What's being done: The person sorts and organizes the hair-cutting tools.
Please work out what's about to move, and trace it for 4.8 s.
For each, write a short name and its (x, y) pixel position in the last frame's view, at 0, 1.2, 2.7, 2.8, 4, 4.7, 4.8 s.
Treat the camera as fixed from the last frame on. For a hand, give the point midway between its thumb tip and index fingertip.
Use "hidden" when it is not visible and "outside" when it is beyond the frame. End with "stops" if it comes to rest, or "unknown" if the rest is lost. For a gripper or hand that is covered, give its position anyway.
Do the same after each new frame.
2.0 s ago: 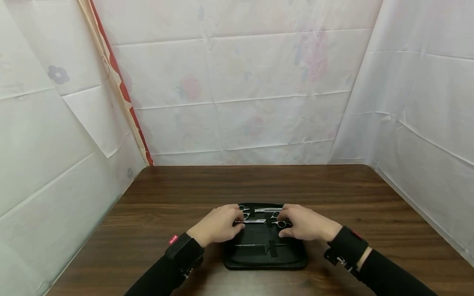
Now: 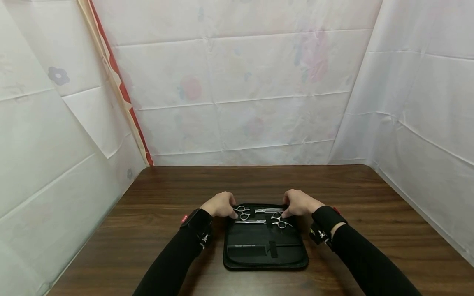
black zippered tool case: (264, 236) (265, 235) (262, 225) (262, 224) (261, 218) stops
left hand: (229, 212) (230, 210) (230, 201) (230, 200) (230, 195) stops
right hand: (277, 211) (277, 209) (276, 201) (276, 200) (276, 195) stops

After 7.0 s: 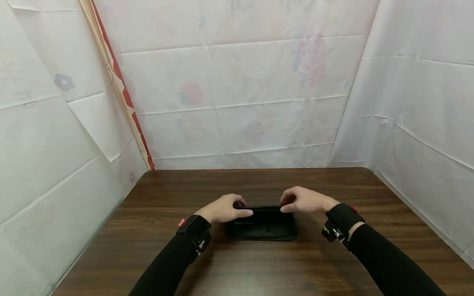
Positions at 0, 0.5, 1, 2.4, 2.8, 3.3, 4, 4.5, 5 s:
left hand: (242, 210) (244, 215) (246, 218) stops
right hand: (275, 208) (273, 212) (270, 218) (268, 218) (268, 219) (268, 219) (268, 221) (270, 218) (283, 206)

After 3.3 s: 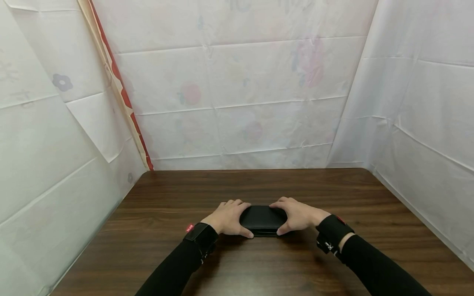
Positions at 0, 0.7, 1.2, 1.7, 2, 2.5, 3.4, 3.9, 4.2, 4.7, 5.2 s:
right hand: (267, 220) (267, 221) (269, 219) (282, 206) (285, 208) (286, 212) (288, 213) (290, 213) (293, 214) (290, 214) (288, 214)

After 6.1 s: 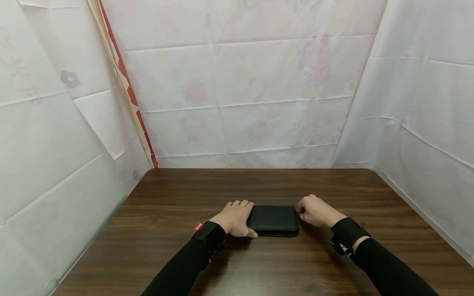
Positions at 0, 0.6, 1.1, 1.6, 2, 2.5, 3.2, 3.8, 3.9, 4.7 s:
right hand: (295, 217) (294, 218) (298, 220) (299, 219) (299, 220) (299, 222) (300, 224) (300, 227) stops

